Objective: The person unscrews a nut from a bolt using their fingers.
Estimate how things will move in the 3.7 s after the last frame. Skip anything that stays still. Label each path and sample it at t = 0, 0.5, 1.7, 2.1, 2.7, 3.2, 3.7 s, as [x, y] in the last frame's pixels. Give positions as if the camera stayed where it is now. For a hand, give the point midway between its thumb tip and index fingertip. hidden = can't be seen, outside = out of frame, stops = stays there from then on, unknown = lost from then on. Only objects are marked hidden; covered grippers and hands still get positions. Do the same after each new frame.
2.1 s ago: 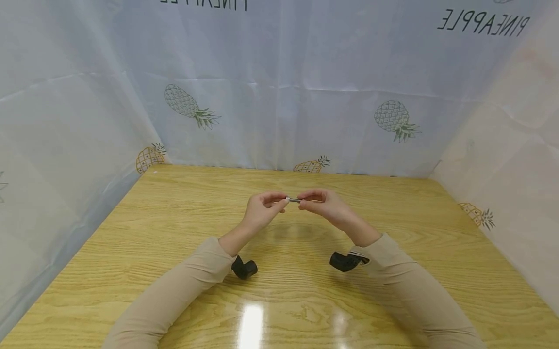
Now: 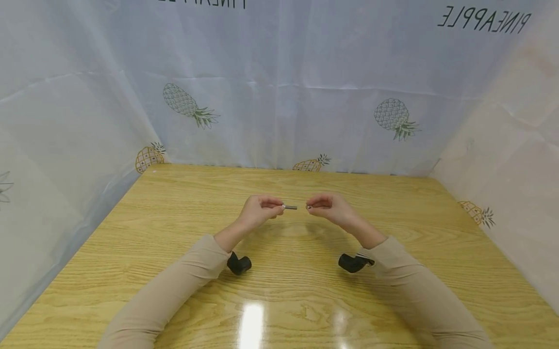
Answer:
silver metal bolt: [289, 207] [286, 210] [281, 222] stops
small metal nut: [309, 207] [312, 208] [315, 215] [316, 219] [318, 223] stops
left hand: [283, 207] [280, 210] [276, 221] [275, 223] [275, 225] stops
right hand: [308, 208] [312, 210] [315, 217] [316, 220] [318, 225] stops

